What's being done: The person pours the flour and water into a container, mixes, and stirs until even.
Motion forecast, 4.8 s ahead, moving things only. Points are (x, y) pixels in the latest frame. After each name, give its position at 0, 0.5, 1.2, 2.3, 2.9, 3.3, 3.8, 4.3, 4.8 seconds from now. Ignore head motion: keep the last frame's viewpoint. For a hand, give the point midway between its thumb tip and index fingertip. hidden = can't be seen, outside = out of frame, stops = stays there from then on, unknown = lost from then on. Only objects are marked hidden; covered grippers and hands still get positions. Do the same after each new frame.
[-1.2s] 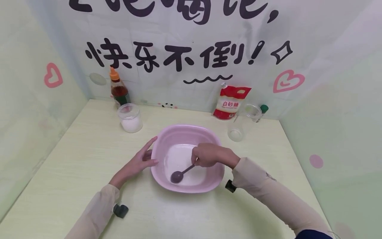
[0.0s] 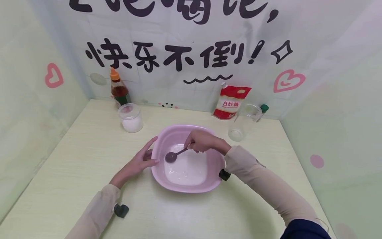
gray-brown spoon: (176, 155) (190, 174) (188, 142) (205, 161) (182, 151) (182, 173) (203, 157) (182, 148) (192, 171)
right hand: (188, 149) (202, 164) (198, 139) (214, 152) (192, 146) (194, 165) (215, 151) (193, 145) (203, 162)

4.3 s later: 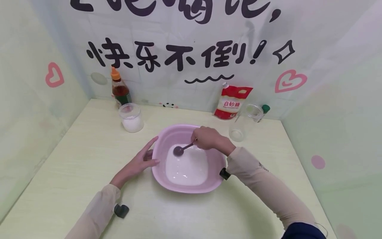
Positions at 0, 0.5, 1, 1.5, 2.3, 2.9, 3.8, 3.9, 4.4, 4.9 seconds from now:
gray-brown spoon: (183, 149) (193, 171) (200, 143) (179, 161) (207, 146) (176, 155) (204, 143) (197, 142) (178, 164) (206, 164)
right hand: (194, 145) (204, 162) (211, 139) (191, 155) (218, 141) (189, 150) (215, 139) (210, 138) (191, 156) (216, 153)

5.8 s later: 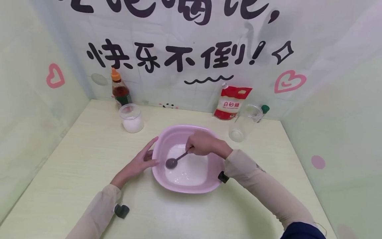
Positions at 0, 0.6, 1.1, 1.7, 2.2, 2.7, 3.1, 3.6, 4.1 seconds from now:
gray-brown spoon: (177, 160) (210, 161) (186, 143) (180, 172) (210, 151) (181, 146) (176, 163) (205, 169) (195, 143)
right hand: (189, 154) (219, 151) (196, 140) (192, 165) (217, 146) (191, 144) (186, 160) (214, 159) (203, 137)

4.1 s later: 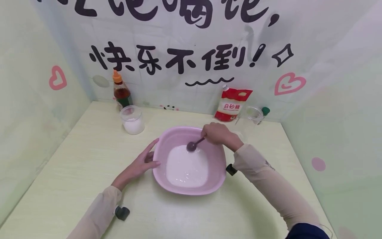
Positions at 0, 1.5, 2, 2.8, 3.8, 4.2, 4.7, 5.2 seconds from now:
gray-brown spoon: (196, 144) (186, 145) (184, 175) (193, 144) (210, 164) (196, 144) (178, 164) (209, 161)
right hand: (204, 138) (196, 142) (197, 169) (202, 140) (218, 155) (206, 140) (190, 158) (218, 153)

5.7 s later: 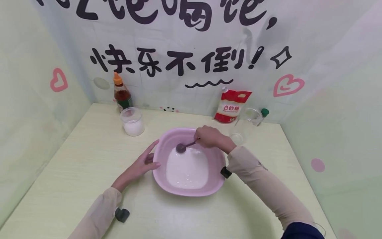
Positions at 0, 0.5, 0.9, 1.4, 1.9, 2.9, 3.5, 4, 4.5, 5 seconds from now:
gray-brown spoon: (186, 146) (186, 177) (209, 152) (181, 150) (195, 178) (179, 156) (207, 171) (197, 145) (177, 162) (206, 173)
right hand: (197, 144) (200, 169) (218, 147) (193, 147) (208, 169) (191, 154) (217, 162) (207, 141) (188, 160) (217, 165)

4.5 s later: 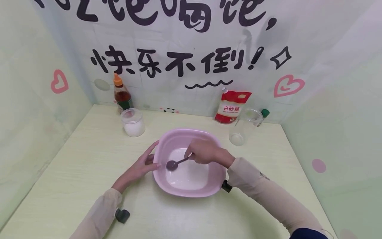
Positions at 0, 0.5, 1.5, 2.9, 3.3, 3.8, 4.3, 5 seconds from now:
gray-brown spoon: (177, 163) (206, 173) (183, 178) (187, 178) (210, 156) (179, 154) (199, 176) (182, 150)
right hand: (188, 161) (217, 166) (196, 171) (200, 172) (220, 153) (192, 151) (210, 166) (194, 147)

